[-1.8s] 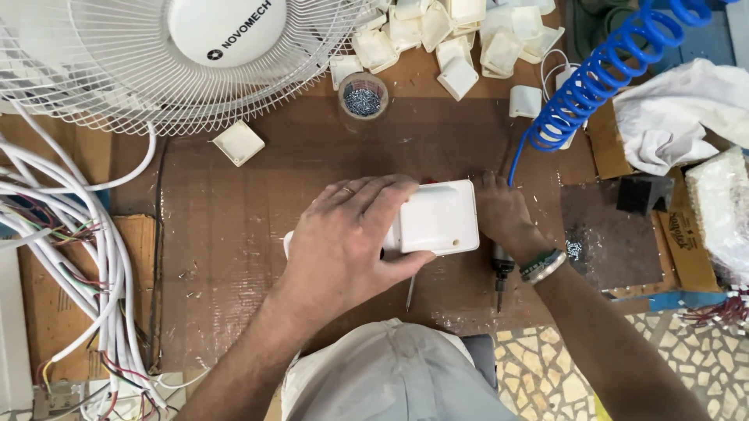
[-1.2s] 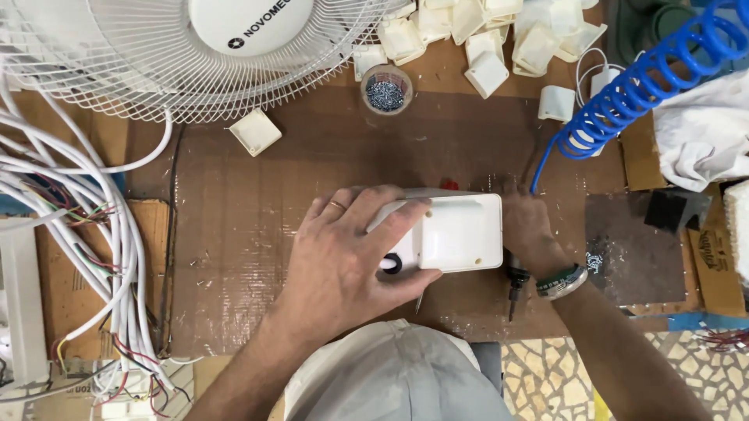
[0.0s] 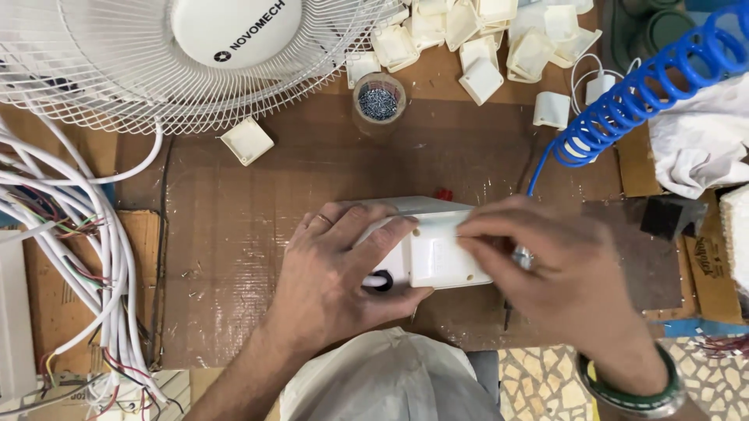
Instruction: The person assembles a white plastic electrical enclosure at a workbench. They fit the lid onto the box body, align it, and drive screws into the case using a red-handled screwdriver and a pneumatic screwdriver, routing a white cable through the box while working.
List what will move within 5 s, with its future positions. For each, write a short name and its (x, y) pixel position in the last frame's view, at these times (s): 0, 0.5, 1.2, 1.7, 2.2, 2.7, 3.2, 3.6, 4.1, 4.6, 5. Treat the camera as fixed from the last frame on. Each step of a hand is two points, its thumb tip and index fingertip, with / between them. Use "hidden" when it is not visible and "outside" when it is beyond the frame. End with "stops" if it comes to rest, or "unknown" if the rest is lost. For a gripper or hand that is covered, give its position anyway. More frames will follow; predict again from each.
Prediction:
white plastic enclosure with cable: (414, 243) (407, 244) (409, 246) (403, 250) (400, 259) (399, 262) (400, 261) (400, 260) (401, 263) (399, 261) (405, 264)
red-handled screwdriver: (444, 196) (444, 196) (444, 196) (427, 197) hidden hidden hidden hidden (594, 382) outside outside
left hand: (420, 283)/(407, 224) (417, 289)/(407, 226) (412, 275)/(398, 219) (405, 276)/(395, 220) (409, 284)/(399, 228) (401, 283)/(393, 232) (405, 282)/(398, 229) (403, 282)/(396, 231) (405, 283)/(396, 232) (404, 280)/(396, 231) (409, 283)/(402, 235)
right hand: (473, 248)/(467, 229) (434, 252)/(423, 233) (519, 225)/(519, 220) (459, 273)/(466, 244) outside unknown

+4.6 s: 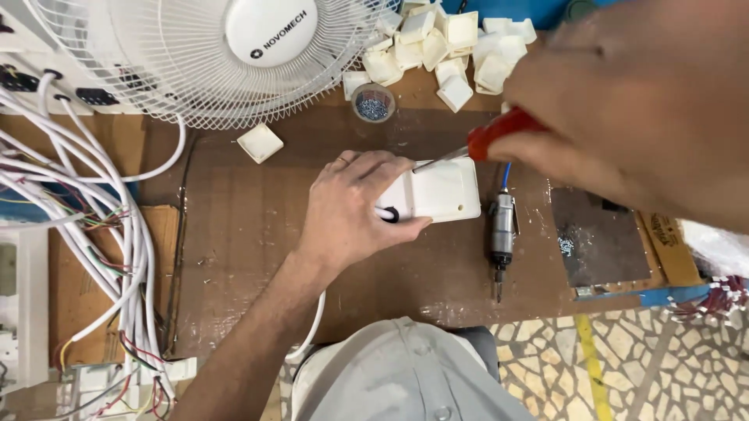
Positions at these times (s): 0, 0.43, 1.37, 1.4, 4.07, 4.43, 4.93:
white plastic enclosure with cable: (412, 194) (417, 197) (419, 198) (417, 199) (416, 224) stops
red-handled screwdriver: (486, 140) (513, 144) (499, 171) (499, 174) hidden (465, 217) (491, 208)
left hand: (417, 214)/(409, 166) (421, 216)/(414, 169) (422, 217)/(412, 168) (422, 218)/(411, 168) (419, 227)/(410, 180) (430, 244)/(419, 194) (432, 249)/(414, 191)
right hand: (523, 125)/(546, 120) (503, 142)/(546, 109) (491, 119)/(536, 21) (510, 109)/(540, 42) unknown

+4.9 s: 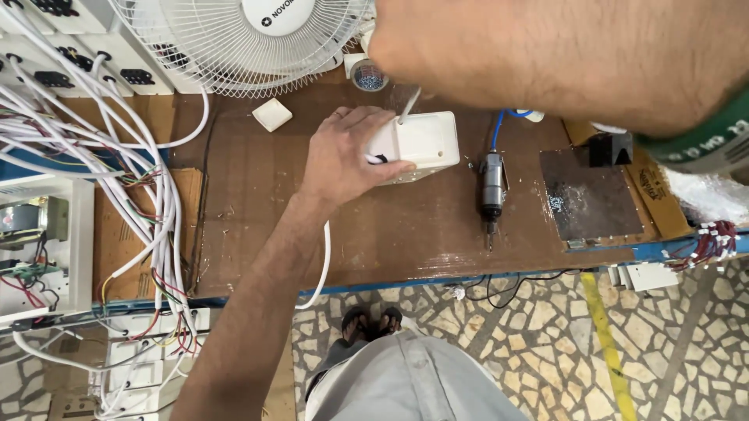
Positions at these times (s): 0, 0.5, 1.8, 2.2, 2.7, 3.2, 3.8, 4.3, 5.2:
white plastic enclosure with cable: (398, 147) (398, 147) (335, 155) (344, 166) (323, 152) (319, 155) (363, 158) (384, 184) (368, 181)
red-handled screwdriver: (430, 85) (445, 68) (410, 166) (437, 172) (433, 191) (439, 191) (460, 245) (455, 291) (471, 273)
left hand: (410, 169)/(393, 118) (408, 169)/(392, 118) (365, 177)/(366, 124) (381, 194)/(390, 151) (348, 190)/(365, 140) (368, 197)/(369, 143) (403, 217)/(422, 177) (403, 247)/(435, 206) (409, 235)/(420, 208)

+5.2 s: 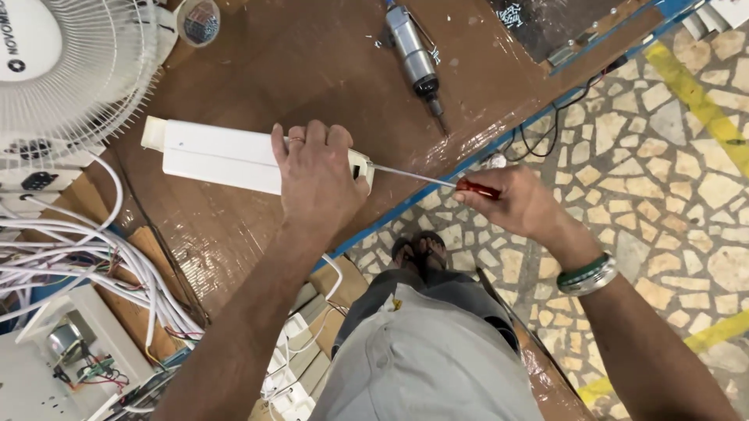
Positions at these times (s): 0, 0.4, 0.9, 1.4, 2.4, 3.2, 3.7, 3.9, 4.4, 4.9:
white plastic enclosure with cable: (264, 161) (262, 162) (259, 166) (271, 171) (277, 180) (272, 173) (273, 181) (270, 183) (273, 185) (272, 192)
left hand: (355, 183)/(343, 151) (354, 186)/(338, 150) (357, 182)/(341, 153) (356, 169)/(346, 148) (360, 156)/(355, 159) (361, 156)/(355, 156) (355, 158)/(353, 162) (349, 160)/(349, 163) stops
right hand: (459, 202)/(464, 200) (464, 206)/(467, 182) (462, 204)/(467, 184) (468, 204)/(476, 189) (471, 188)/(474, 175) (467, 197)/(474, 186) (468, 203)/(474, 185) (468, 192)/(470, 178) (459, 187)/(456, 169) (463, 189)/(459, 174)

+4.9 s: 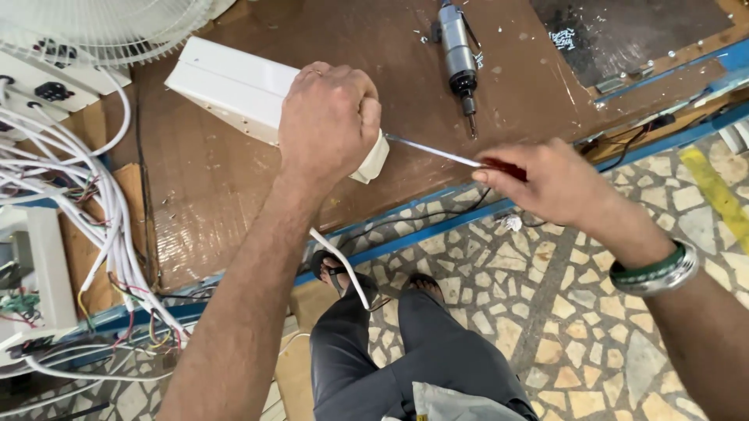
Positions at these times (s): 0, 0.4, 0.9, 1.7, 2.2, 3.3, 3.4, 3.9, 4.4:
red-handled screwdriver: (466, 161) (467, 209) (453, 209) (448, 209) (457, 194) (460, 191) (458, 195) (453, 203) (460, 202)
right hand: (485, 179)/(483, 166) (480, 229)/(480, 204) (467, 228)/(466, 202) (463, 222)/(470, 225) (474, 218)/(472, 195) (476, 210)/(479, 192) (473, 212)/(476, 196) (465, 213)/(466, 207) (476, 214)/(478, 191)

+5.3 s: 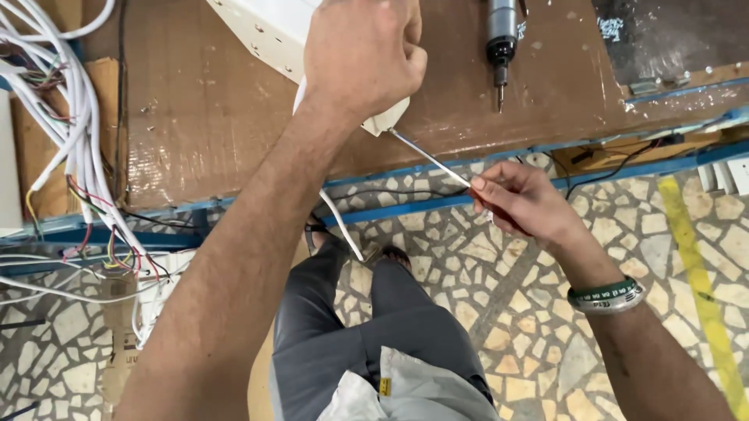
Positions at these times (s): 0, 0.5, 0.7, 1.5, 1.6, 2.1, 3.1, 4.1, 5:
white plastic enclosure with cable: (307, 35) (293, 47) (293, 43) (284, 42) (284, 43) (274, 46) (290, 19) (156, 134) (58, 115)
red-handled screwdriver: (461, 181) (448, 186) (451, 177) (453, 169) (451, 176) (481, 185) hidden (226, 151) (260, 231)
left hand: (400, 47)/(397, 49) (390, 44)/(386, 55) (389, 45)/(385, 46) (380, 42)/(377, 52) (380, 42)/(377, 52) (370, 42)/(349, 25) (320, 294)/(327, 286) (158, 285)/(90, 266) (98, 136)/outside
right hand: (478, 189)/(476, 194) (462, 201)/(462, 191) (465, 196)/(472, 180) (467, 190)/(479, 173) (461, 192)/(469, 179) (490, 210)/(496, 201) (396, 102)/(425, 69) (225, 156)/(219, 136) (240, 291)/(258, 271)

